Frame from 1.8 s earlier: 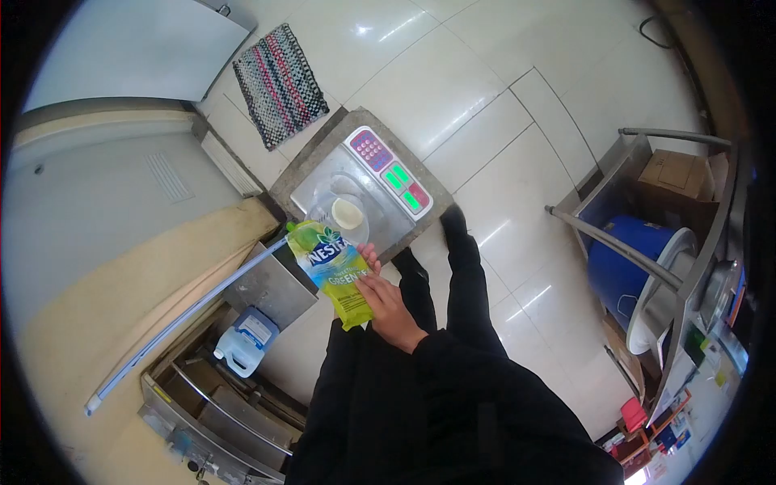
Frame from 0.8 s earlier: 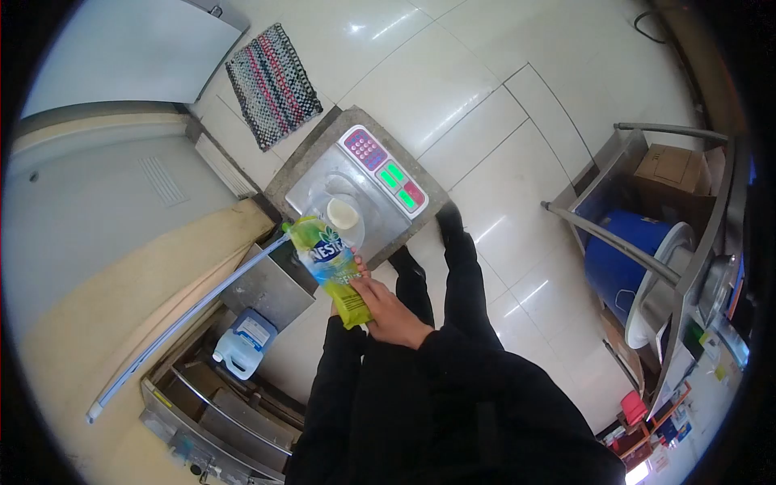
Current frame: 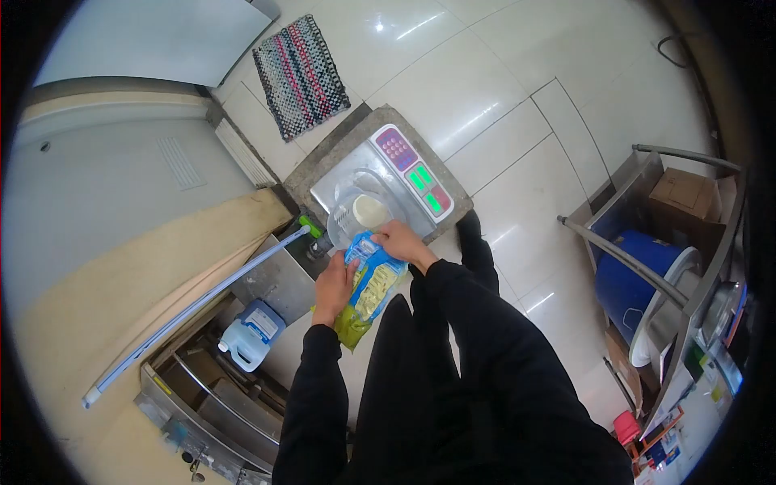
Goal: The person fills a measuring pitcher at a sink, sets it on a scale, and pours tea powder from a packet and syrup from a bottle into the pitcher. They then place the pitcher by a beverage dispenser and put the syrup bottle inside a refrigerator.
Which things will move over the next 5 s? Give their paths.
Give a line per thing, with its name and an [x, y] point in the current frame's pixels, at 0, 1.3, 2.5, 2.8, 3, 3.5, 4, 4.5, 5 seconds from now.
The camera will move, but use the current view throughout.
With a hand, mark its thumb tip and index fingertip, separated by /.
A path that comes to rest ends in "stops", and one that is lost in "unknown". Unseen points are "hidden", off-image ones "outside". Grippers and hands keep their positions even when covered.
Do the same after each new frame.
green and blue Nestea powder packet: [366, 286] [349, 286] [351, 285] [351, 288] [351, 286] [349, 286] [357, 282] [352, 284] [352, 328]
left hand: [356, 260]/[346, 255] [348, 251]/[341, 257] [345, 251]/[338, 260] [345, 254]/[339, 262] [344, 252]/[339, 262] [345, 251]/[335, 259] [335, 261]/[334, 262] [339, 279]/[340, 269] [331, 331]/[324, 308]
right hand: [370, 239]/[380, 242] [371, 246]/[377, 251] [376, 245]/[380, 248] [374, 247]/[379, 250] [376, 248]/[380, 252] [378, 250]/[382, 257] [371, 257]/[374, 252] [364, 301]/[367, 293] [361, 361]/[362, 355]

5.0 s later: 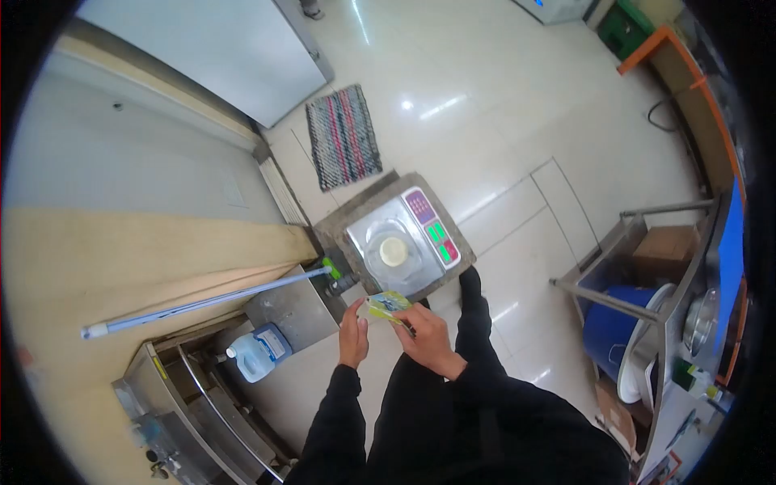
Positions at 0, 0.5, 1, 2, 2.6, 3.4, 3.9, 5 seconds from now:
green and blue Nestea powder packet: [387, 308] [385, 290] [383, 299] [585, 405] [603, 440] [637, 451] [654, 446] [675, 403]
left hand: [364, 318]/[360, 302] [349, 326]/[352, 320] [364, 314]/[375, 280] [534, 428]/[542, 403] [551, 456]/[561, 433] [616, 454]/[620, 443] [657, 438]/[663, 427] unknown
right hand: [396, 322]/[399, 315] [401, 286]/[403, 284] [397, 302]/[401, 301] [646, 407]/[647, 397] [657, 438]/[659, 432] [663, 455]/[669, 451] [639, 452]/[641, 445] [666, 411]/[663, 413]

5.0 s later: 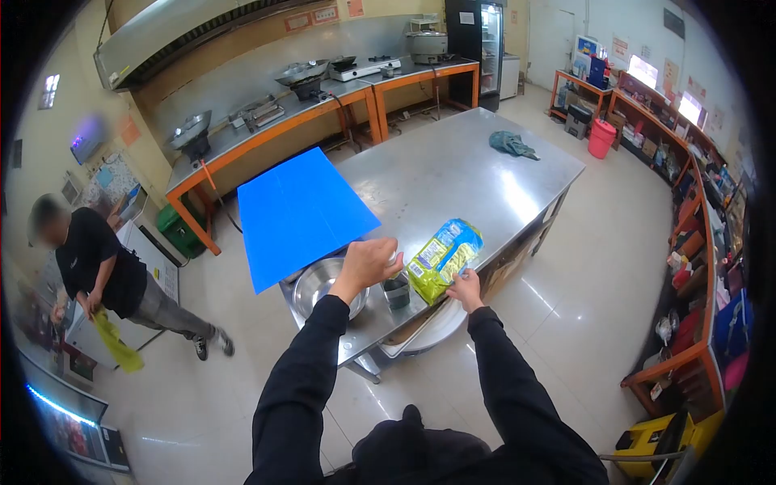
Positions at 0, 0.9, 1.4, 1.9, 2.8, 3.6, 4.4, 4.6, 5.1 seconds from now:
green syrup bottle: [395, 285] [442, 455] outside outside outside hidden outside outside outside
white bottle cap: [393, 257] hidden hidden outside outside hidden outside outside outside
left hand: [398, 254]/[388, 254] [434, 479]/[419, 477] outside outside outside outside outside outside outside
right hand: [452, 275]/[460, 270] [436, 478]/[401, 451] outside outside outside outside outside outside outside

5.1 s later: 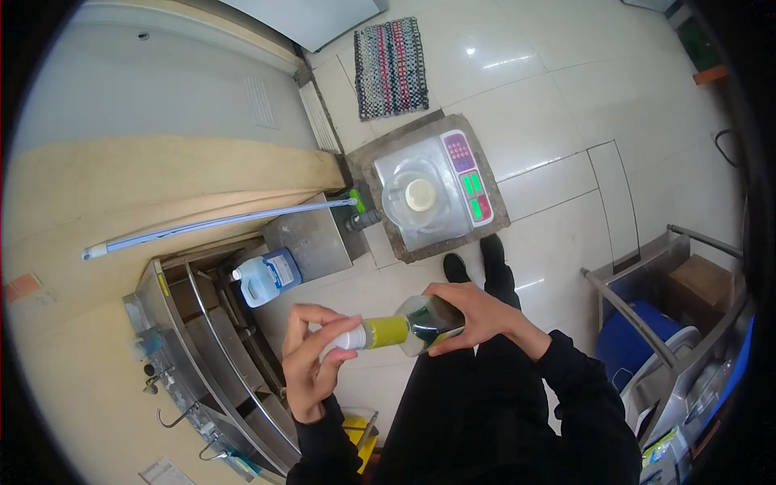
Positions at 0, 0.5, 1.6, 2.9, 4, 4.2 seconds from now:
green syrup bottle: [421, 325] [426, 310] [440, 284] [444, 257] stops
white bottle cap: [350, 336] [349, 314] [375, 271] [358, 243] [368, 258] [368, 258]
left hand: [364, 352]/[352, 319] [359, 292]/[345, 298] [383, 258]/[372, 264] [354, 241]/[357, 242] [367, 257]/[368, 255] [366, 259]/[368, 257]
right hand: [436, 352]/[427, 303] [434, 333]/[436, 290] [450, 305]/[452, 269] [446, 278]/[461, 248] [440, 272]/[457, 241] [439, 272]/[456, 238]

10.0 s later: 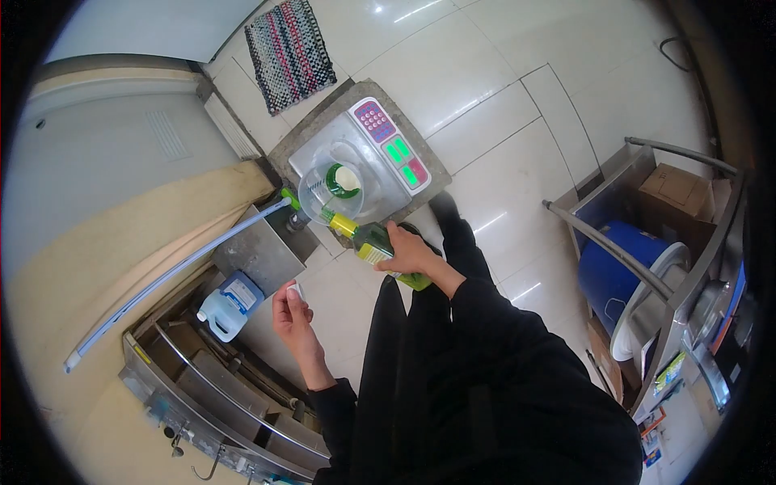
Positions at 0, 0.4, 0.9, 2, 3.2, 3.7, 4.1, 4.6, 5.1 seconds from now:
green syrup bottle: [376, 246] [376, 246] [375, 246] [373, 244] [376, 276] [373, 287] [368, 310] [371, 332] [363, 381]
white bottle cap: [297, 289] [296, 288] [295, 288] [295, 291] [304, 277] [302, 291] [295, 319] [280, 339] hidden
left hand: [290, 291]/[296, 286] [289, 290]/[294, 283] [288, 289]/[293, 283] [289, 292]/[294, 286] [308, 282]/[294, 266] [310, 294]/[295, 277] [307, 324]/[299, 298] [282, 353]/[267, 321] [215, 417]/[286, 423]
right hand: [378, 269]/[390, 228] [377, 268]/[390, 230] [379, 269]/[389, 228] [377, 267]/[386, 227] [389, 296]/[389, 257] [391, 307]/[389, 266] [386, 332]/[379, 286] [391, 359]/[378, 307] [392, 396]/[364, 344]

